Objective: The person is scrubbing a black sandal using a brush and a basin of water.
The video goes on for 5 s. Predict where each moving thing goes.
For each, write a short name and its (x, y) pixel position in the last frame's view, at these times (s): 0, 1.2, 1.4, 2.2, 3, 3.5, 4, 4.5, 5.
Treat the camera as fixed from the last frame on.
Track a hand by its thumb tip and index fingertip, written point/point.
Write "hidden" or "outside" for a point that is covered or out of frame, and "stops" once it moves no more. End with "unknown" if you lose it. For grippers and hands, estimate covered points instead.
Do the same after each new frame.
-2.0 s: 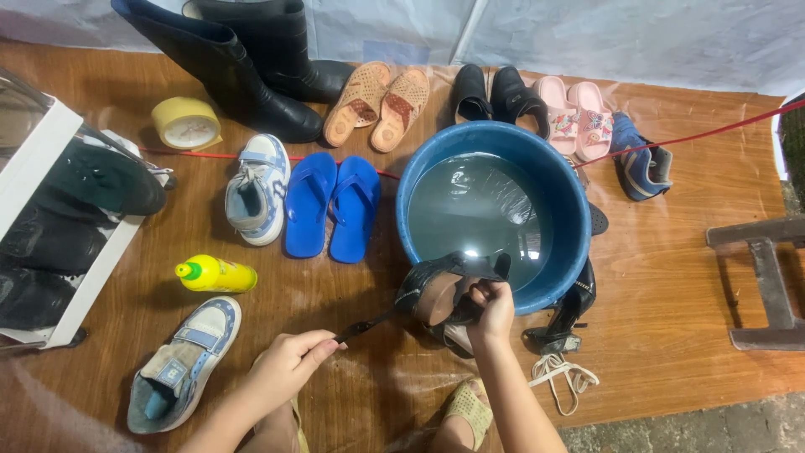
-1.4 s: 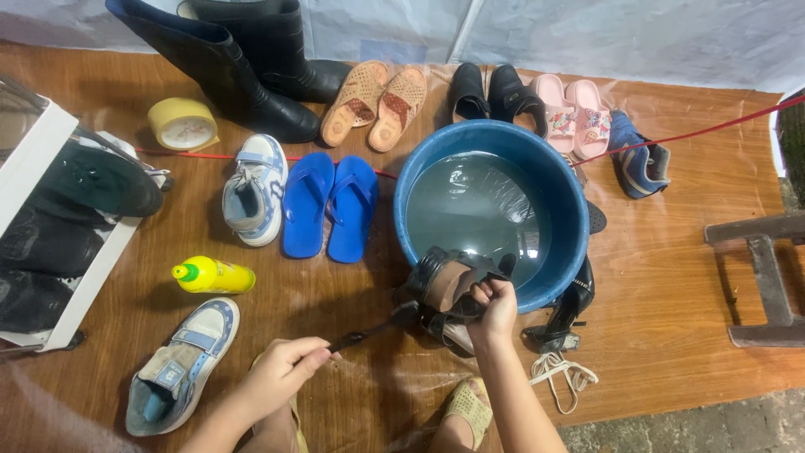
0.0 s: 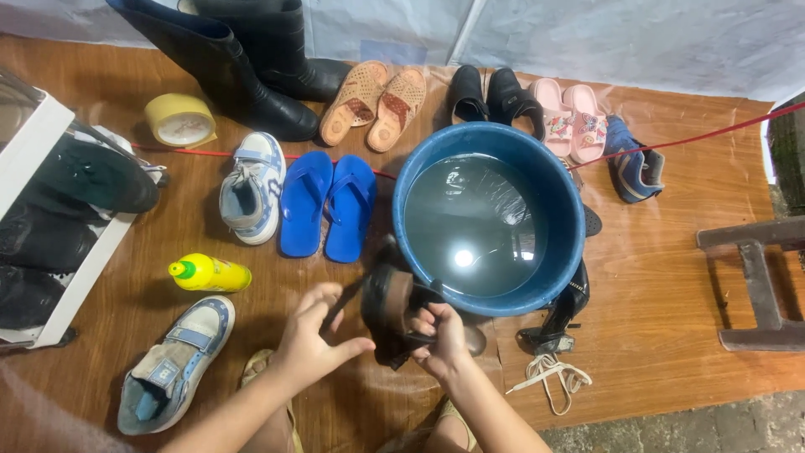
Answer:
black sandal with brown insole: (396, 312) (377, 310) (385, 306) (386, 326) (377, 319) (375, 314) (382, 311) (381, 317) (381, 325)
small black brush: (342, 302) (417, 294) (416, 296) (413, 305) (393, 305) (386, 306) (398, 297) (400, 302) (394, 311)
left hand: (374, 346)/(336, 334) (384, 331)/(356, 271) (398, 328)/(382, 276) (382, 339)/(357, 262) (359, 308)/(333, 258) (360, 302)/(331, 256) (354, 313)/(344, 258) (360, 330)/(364, 284) (352, 332)/(355, 279)
right hand: (433, 303)/(439, 318) (400, 306)/(411, 273) (367, 294)/(386, 276) (453, 320)/(440, 291) (421, 330)/(414, 299) (408, 330)/(405, 299) (415, 334)/(407, 301) (418, 339)/(405, 310) (418, 345)/(407, 311)

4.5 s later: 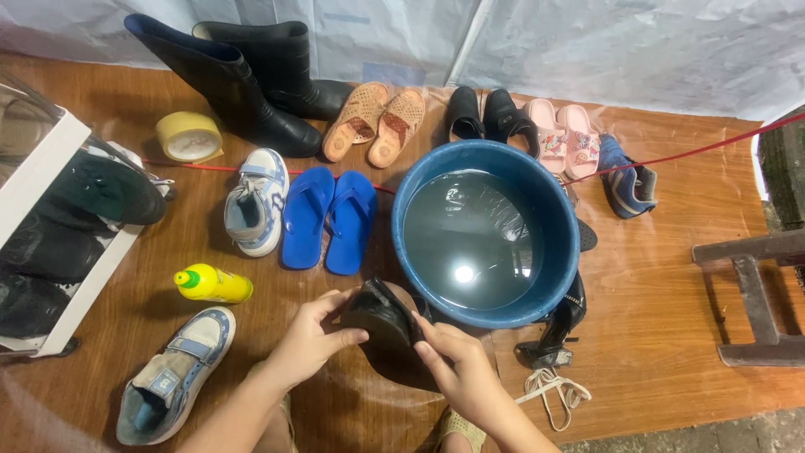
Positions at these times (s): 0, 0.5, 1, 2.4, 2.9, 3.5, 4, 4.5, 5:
black sandal with brown insole: (385, 327) (384, 334) (374, 334) (333, 320) (362, 340) (322, 321) (340, 326) (310, 307) (316, 311)
small black brush: (402, 312) (397, 320) (402, 331) (410, 351) (400, 335) (426, 376) (398, 354) (428, 356) (415, 350)
left hand: (364, 340)/(368, 296) (357, 340)/(360, 291) (325, 316)/(329, 299) (263, 315)/(270, 297) (289, 313)/(301, 303) (243, 307)/(255, 288) (269, 309)/(279, 294) (226, 293)/(242, 274) (233, 297)/(253, 278)
right hand: (420, 347)/(408, 320) (420, 353)/(410, 320) (430, 360)/(420, 328) (442, 378)/(426, 349) (427, 366)/(414, 333) (454, 390)/(435, 362) (427, 370)/(411, 343) (448, 373)/(433, 345) (435, 368)/(424, 341)

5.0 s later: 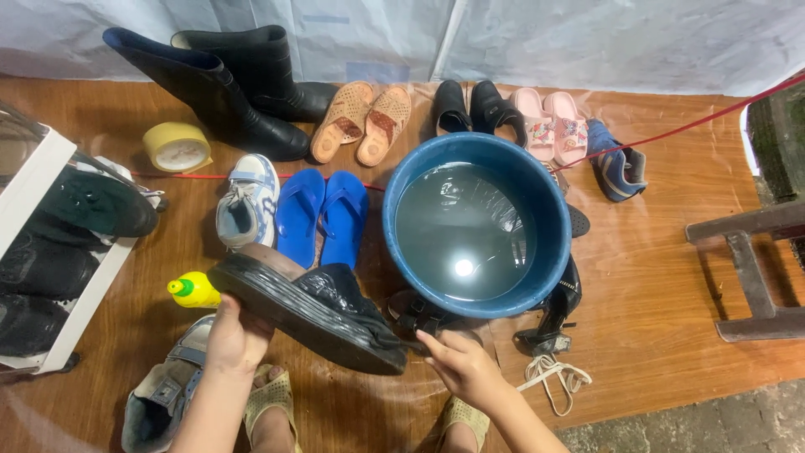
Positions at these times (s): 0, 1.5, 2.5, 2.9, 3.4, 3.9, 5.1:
black sandal with brown insole: (309, 310) (305, 301) (302, 308) (299, 310) (286, 302) (277, 303) (285, 310)
small black brush: (410, 342) hidden (472, 274) (464, 289) (450, 315) (396, 330) (376, 334)
left hand: (224, 300)/(244, 280) (231, 300)/(242, 285) (221, 304)/(238, 284) (209, 306)/(234, 283) (198, 303)/(222, 276) (187, 305)/(214, 278) (196, 305)/(223, 283)
right hand: (431, 359)/(418, 333) (473, 284)/(472, 285) (488, 289)/(489, 287) (498, 280)/(501, 276) (465, 312)/(461, 294) (418, 353)/(414, 334) (401, 355)/(402, 337)

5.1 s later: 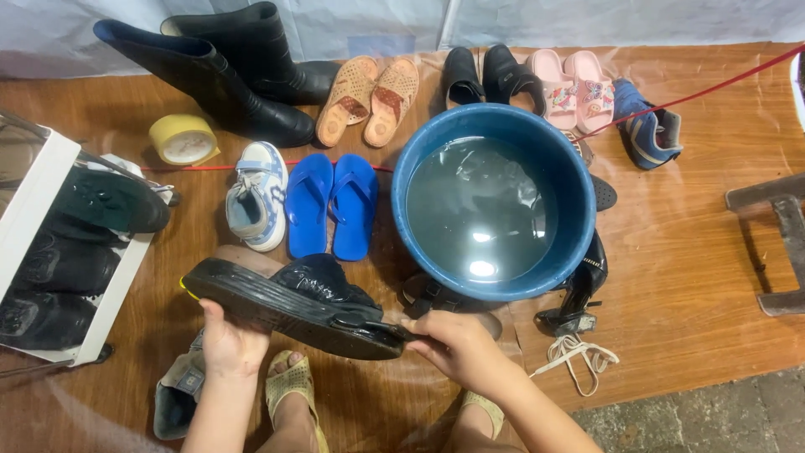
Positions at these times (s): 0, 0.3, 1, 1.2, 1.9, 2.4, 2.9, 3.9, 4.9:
black sandal with brown insole: (294, 305) (278, 300) (269, 291) (275, 293) (298, 304) (302, 288) (317, 305) (317, 308) (314, 315)
small black brush: (384, 328) (407, 331) (406, 341) (413, 346) (396, 320) (393, 337) (393, 344) (394, 346) (400, 355)
left hand: (203, 304)/(231, 279) (182, 297)/(210, 274) (178, 292)/(219, 267) (187, 289)/(224, 268) (218, 288)/(251, 275) (229, 287)/(257, 278) (262, 288)/(292, 284) (272, 285)/(298, 284) (256, 289)/(285, 284)
right hand: (411, 350)/(412, 332) (429, 354)/(428, 337) (413, 357)/(420, 340) (416, 360)/(424, 340) (403, 347)/(410, 327) (414, 337)/(415, 325) (417, 331)/(422, 323) (428, 327)/(423, 318) (422, 346)/(424, 335)

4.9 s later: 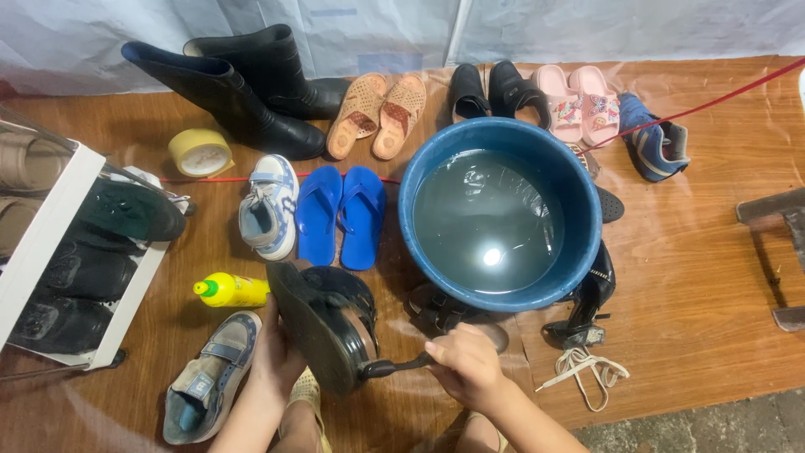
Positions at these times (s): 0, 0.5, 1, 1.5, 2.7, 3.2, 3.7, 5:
black sandal with brown insole: (322, 325) (321, 316) (323, 314) (320, 293) (331, 274) (345, 278) stops
small black brush: (402, 365) (385, 369) (399, 328) (405, 290) (393, 289) (407, 279) (412, 281) (411, 287)
left hand: (266, 298)/(294, 293) (275, 295)/(300, 293) (275, 297)/(301, 295) (264, 300)/(286, 296) (283, 305)/(312, 305) (295, 304)/(326, 310) (298, 305)/(323, 307) (291, 304)/(322, 315)
right hand: (424, 357)/(425, 346) (418, 351)/(415, 346) (429, 345)/(429, 327) (416, 324)/(419, 309) (410, 334)/(408, 302) (430, 319)/(423, 292) (434, 311)/(429, 286) (439, 310)/(434, 293)

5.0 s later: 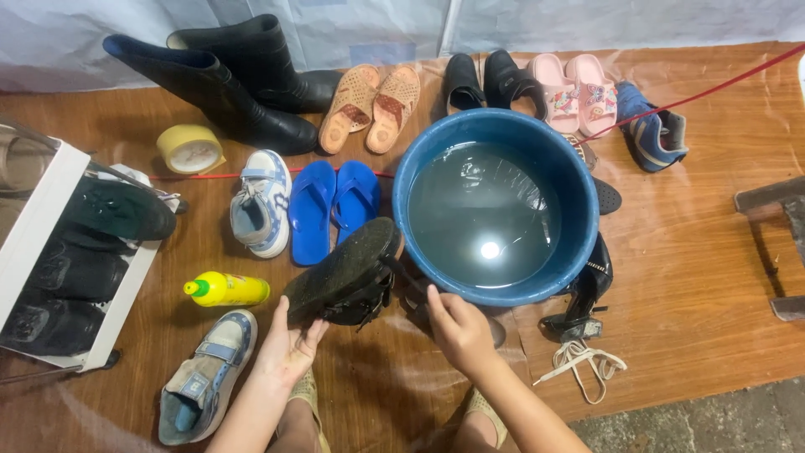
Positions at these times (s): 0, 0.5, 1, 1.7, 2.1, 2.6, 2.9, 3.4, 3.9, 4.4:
black sandal with brown insole: (343, 277) (330, 314) (343, 340) (350, 326) (375, 318) (356, 297) (356, 299) (375, 328) (374, 332) (379, 327)
small black brush: (406, 281) (414, 291) (403, 301) (406, 304) (414, 304) (386, 387) (382, 398) (423, 314) (425, 325) (429, 329)
left hand: (285, 299)/(318, 309) (306, 287)/(296, 295) (360, 295)/(330, 292) (344, 305)/(339, 323) (369, 296)/(361, 316) (346, 276)/(343, 300) (345, 272)/(343, 297) (373, 301)/(362, 326) (380, 325)/(364, 345) (379, 333)/(366, 347)
right hand: (435, 304)/(430, 287) (434, 322)/(429, 297) (425, 334)/(419, 310) (431, 336)/(423, 313) (448, 332)/(433, 306) (434, 394)/(412, 373) (436, 401)/(410, 380) (467, 345)/(449, 308) (472, 349)/(453, 318) (476, 350)/(456, 320)

